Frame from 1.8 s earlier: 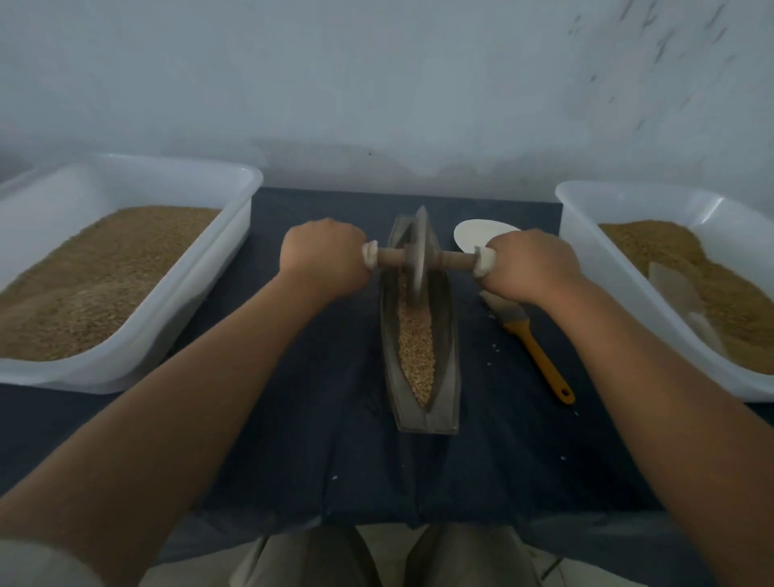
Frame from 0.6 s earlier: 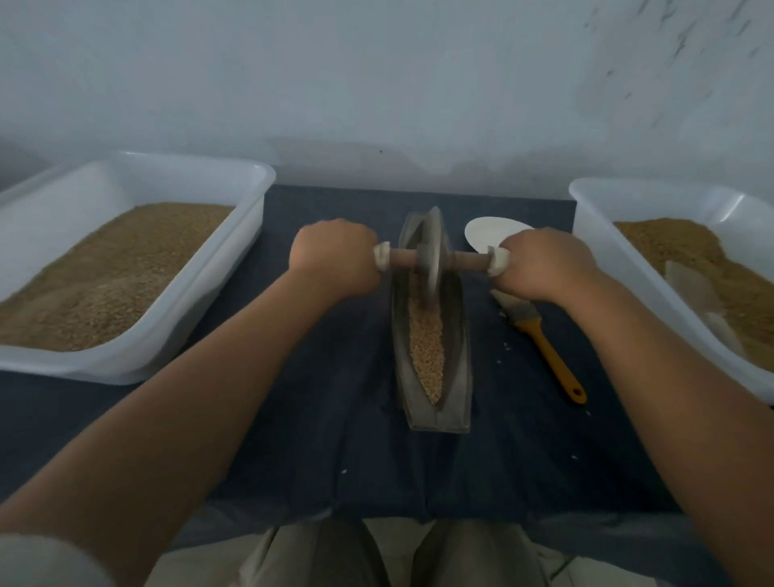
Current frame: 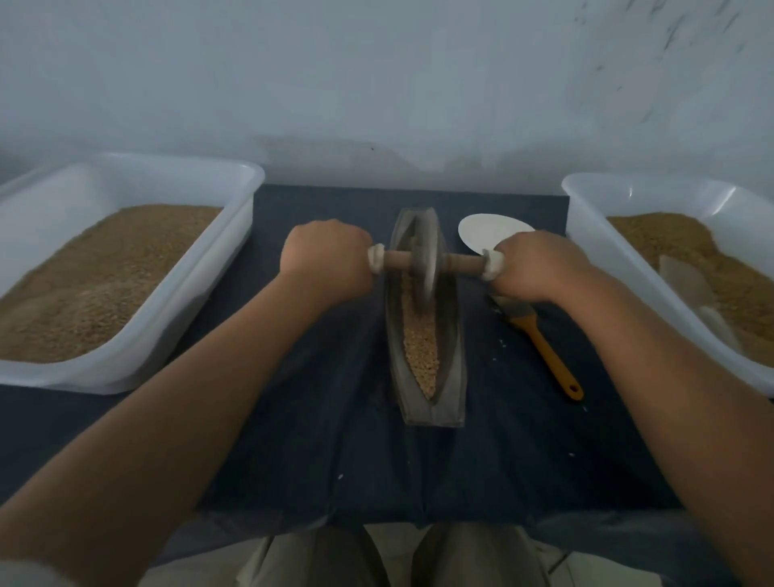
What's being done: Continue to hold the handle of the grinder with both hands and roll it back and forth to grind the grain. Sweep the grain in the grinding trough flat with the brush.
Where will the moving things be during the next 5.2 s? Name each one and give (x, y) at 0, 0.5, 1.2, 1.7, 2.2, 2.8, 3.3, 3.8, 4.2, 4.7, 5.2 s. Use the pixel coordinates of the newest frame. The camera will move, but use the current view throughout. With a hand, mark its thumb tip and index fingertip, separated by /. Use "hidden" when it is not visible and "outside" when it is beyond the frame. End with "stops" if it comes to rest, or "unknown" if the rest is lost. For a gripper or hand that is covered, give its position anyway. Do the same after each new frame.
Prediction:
metal grinding wheel with wooden handle: (429, 261) (422, 247) (423, 254) (421, 250) (421, 279) (429, 286) (427, 311) (411, 300) (384, 261) (389, 265) (376, 250)
orange-handled brush: (541, 343) (541, 343) (541, 343) (541, 343) (541, 343) (541, 343) (541, 343) (541, 343) (534, 331) (530, 319) (523, 209)
left hand: (366, 259)/(349, 266) (374, 250)/(347, 257) (365, 254)/(347, 264) (369, 249)/(346, 258) (355, 280)/(336, 291) (358, 283)/(338, 289) (359, 304)/(330, 320) (351, 308)/(331, 329) (334, 300)/(338, 305) (339, 304)/(330, 323) (336, 301)/(332, 307)
right hand: (487, 274)/(507, 278) (486, 258)/(502, 262) (491, 262)/(506, 263) (490, 259)/(504, 261) (494, 284)/(512, 286) (494, 306)/(512, 311) (505, 346)/(504, 330) (511, 228)/(523, 196) (537, 346)/(515, 321) (528, 330)/(514, 323) (521, 207)/(510, 222)

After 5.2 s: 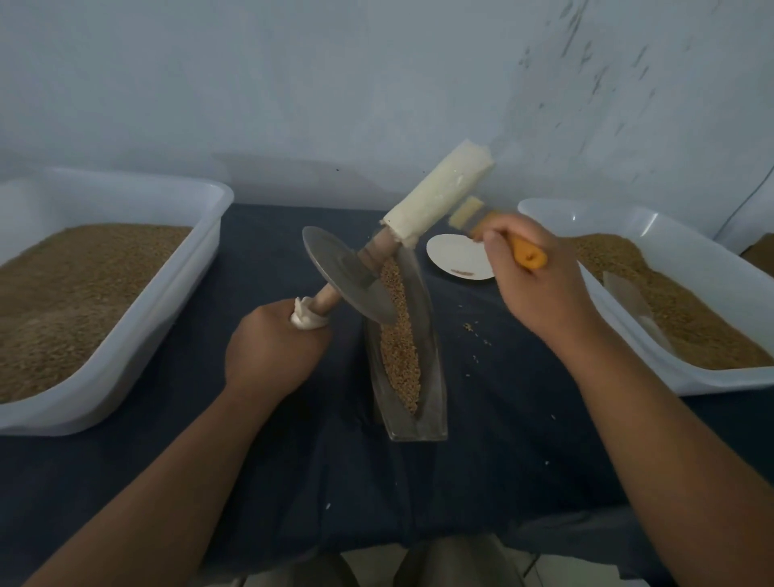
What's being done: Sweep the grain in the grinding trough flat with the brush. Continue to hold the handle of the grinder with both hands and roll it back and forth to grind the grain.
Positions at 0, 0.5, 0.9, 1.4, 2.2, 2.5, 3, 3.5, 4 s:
metal grinding wheel with wooden handle: (354, 271) (345, 264) (347, 266) (357, 269) (358, 271) (360, 271) (363, 274) (376, 292) (397, 314)
orange-handled brush: (499, 235) (414, 249) (407, 262) (459, 306) (435, 313) (443, 306) (483, 320) (527, 363) (535, 379)
left hand: (315, 322)/(311, 329) (310, 318)/(300, 336) (311, 319)/(301, 338) (319, 317)/(318, 324) (319, 320)/(307, 339) (318, 319)/(304, 340) (322, 318)/(318, 328) (324, 322)/(310, 345) (342, 309)/(315, 331)
right hand: (492, 231)/(482, 245) (421, 240)/(427, 258) (409, 251)/(417, 265) (451, 257)/(458, 293) (425, 269)/(435, 303) (436, 262)/(446, 300) (488, 281)/(480, 312) (560, 398)/(511, 358) (465, 336)/(456, 265)

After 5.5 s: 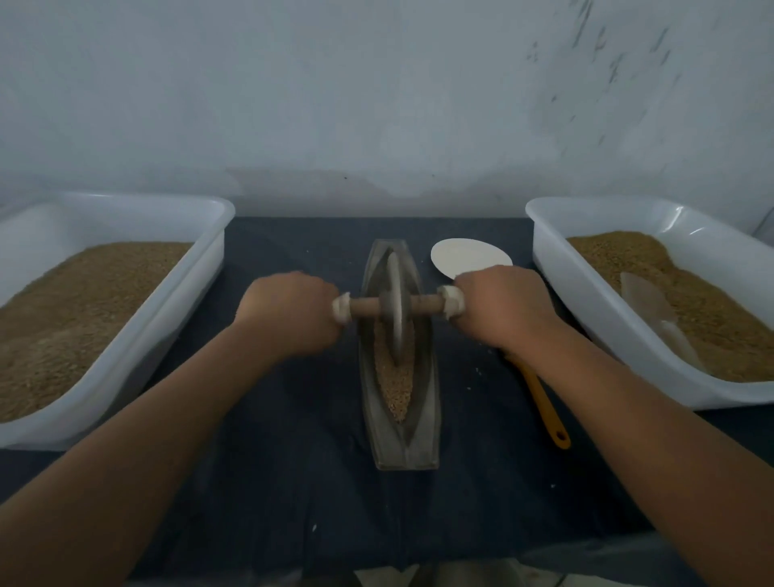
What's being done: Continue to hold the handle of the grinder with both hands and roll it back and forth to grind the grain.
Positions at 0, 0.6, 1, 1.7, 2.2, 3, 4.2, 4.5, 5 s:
metal grinding wheel with wooden handle: (395, 306) (399, 302) (402, 340) (401, 324) (404, 341) (393, 300) (393, 302) (403, 316) (396, 289)
left hand: (335, 313)/(314, 322) (335, 305)/(317, 312) (323, 347)/(302, 351) (332, 328)/(308, 335) (321, 348)/(300, 356) (332, 313)/(316, 320) (333, 310)/(315, 316) (332, 318)/(313, 324) (337, 298)/(320, 304)
right hand: (449, 303)/(475, 309) (449, 305)/(473, 312) (466, 347)/(488, 347) (466, 333)/(483, 338) (478, 351)/(493, 353) (447, 293)/(471, 303) (451, 298)/(473, 307) (456, 319)/(479, 329) (452, 285)/(473, 297)

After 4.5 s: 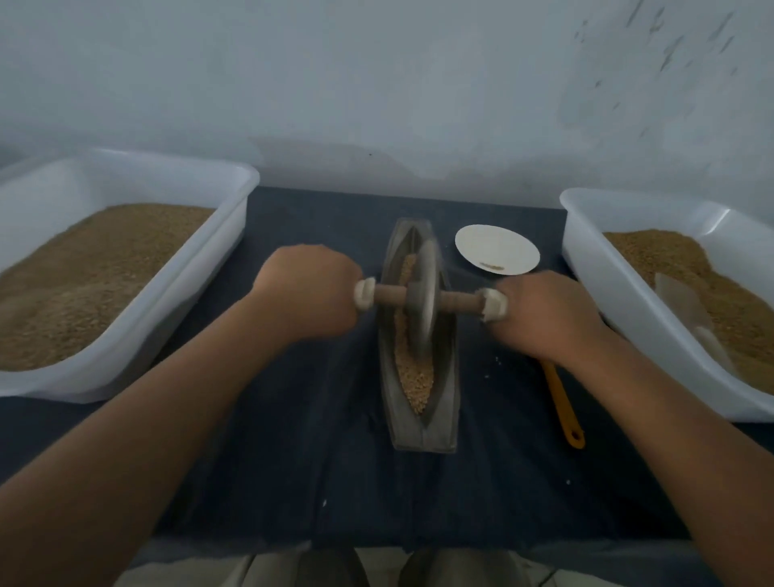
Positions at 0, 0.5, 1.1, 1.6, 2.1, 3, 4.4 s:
metal grinding wheel with wooden handle: (426, 299) (420, 271) (416, 271) (416, 254) (416, 278) (418, 292) (422, 310)
left hand: (353, 295)/(333, 299) (359, 275)/(341, 280) (355, 273)/(336, 282) (360, 257)/(341, 262) (354, 276)/(333, 285) (351, 294)/(326, 301) (349, 305)/(321, 313)
right hand: (480, 307)/(502, 319) (478, 271)/(499, 286) (480, 267)/(502, 283) (485, 264)/(499, 273) (476, 278)/(503, 295) (484, 289)/(509, 305) (486, 319)/(512, 332)

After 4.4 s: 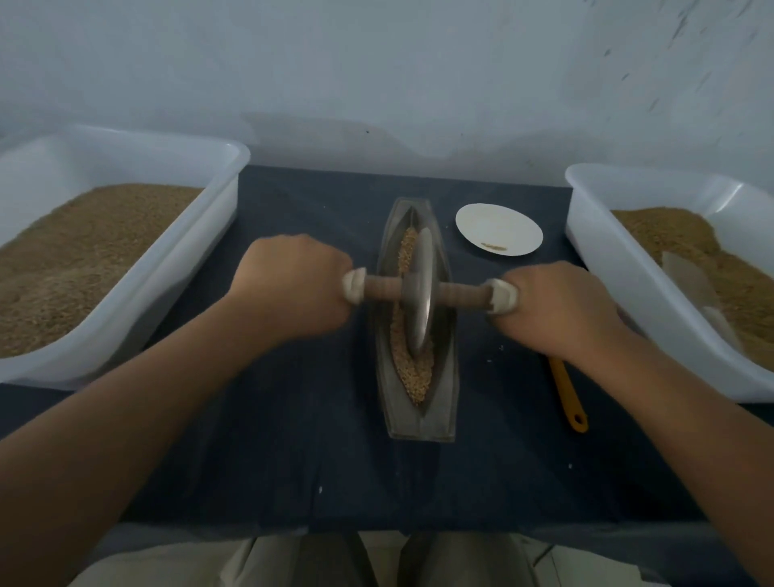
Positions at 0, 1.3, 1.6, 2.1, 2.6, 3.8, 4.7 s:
metal grinding wheel with wooden handle: (421, 292) (416, 262) (428, 287) (417, 249) (421, 239) (421, 244) (416, 293)
left hand: (345, 287)/(316, 296) (353, 261)/(327, 269) (352, 276)/(322, 286) (352, 248)/(330, 258) (356, 239)/(333, 245) (355, 249)/(333, 252) (346, 285)/(313, 299)
right hand: (488, 301)/(514, 314) (479, 262)/(507, 281) (487, 289)/(513, 306) (489, 253)/(514, 264) (487, 243)/(504, 257) (483, 247)/(506, 259) (496, 294)/(530, 313)

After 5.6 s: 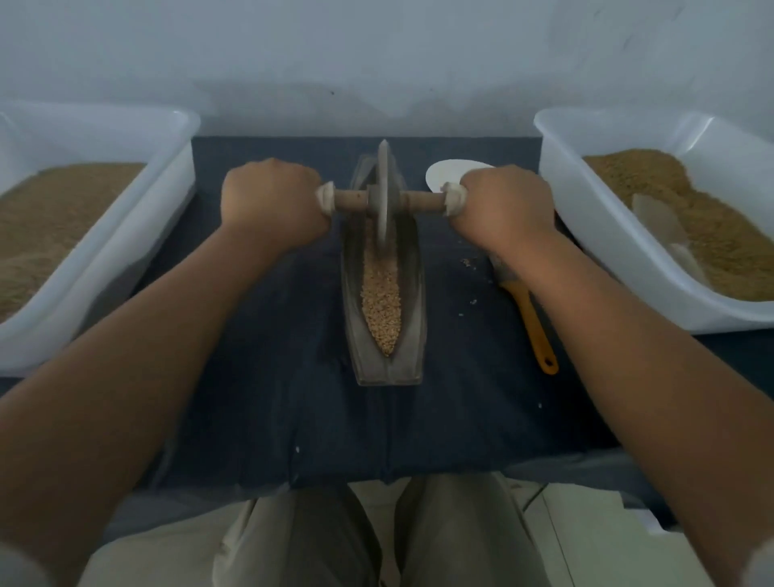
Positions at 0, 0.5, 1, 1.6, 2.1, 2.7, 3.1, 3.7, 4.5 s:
metal grinding wheel with wooden handle: (385, 201) (380, 229) (382, 254) (383, 261) (389, 244) (377, 244) (378, 206) (376, 213) (385, 232)
left hand: (320, 202)/(297, 214) (316, 231)/(288, 252) (310, 245)/(276, 270) (309, 250)/(275, 273) (321, 235)/(286, 252) (314, 244)/(281, 263) (319, 216)/(298, 221) (317, 221)/(292, 235) (316, 228)/(288, 246)
right hand: (457, 199)/(478, 214) (450, 212)/(483, 235) (458, 236)/(493, 258) (465, 256)/(499, 270) (455, 233)/(486, 257) (459, 241)/(490, 251) (465, 209)/(478, 214) (459, 202)/(480, 214) (450, 217)/(479, 241)

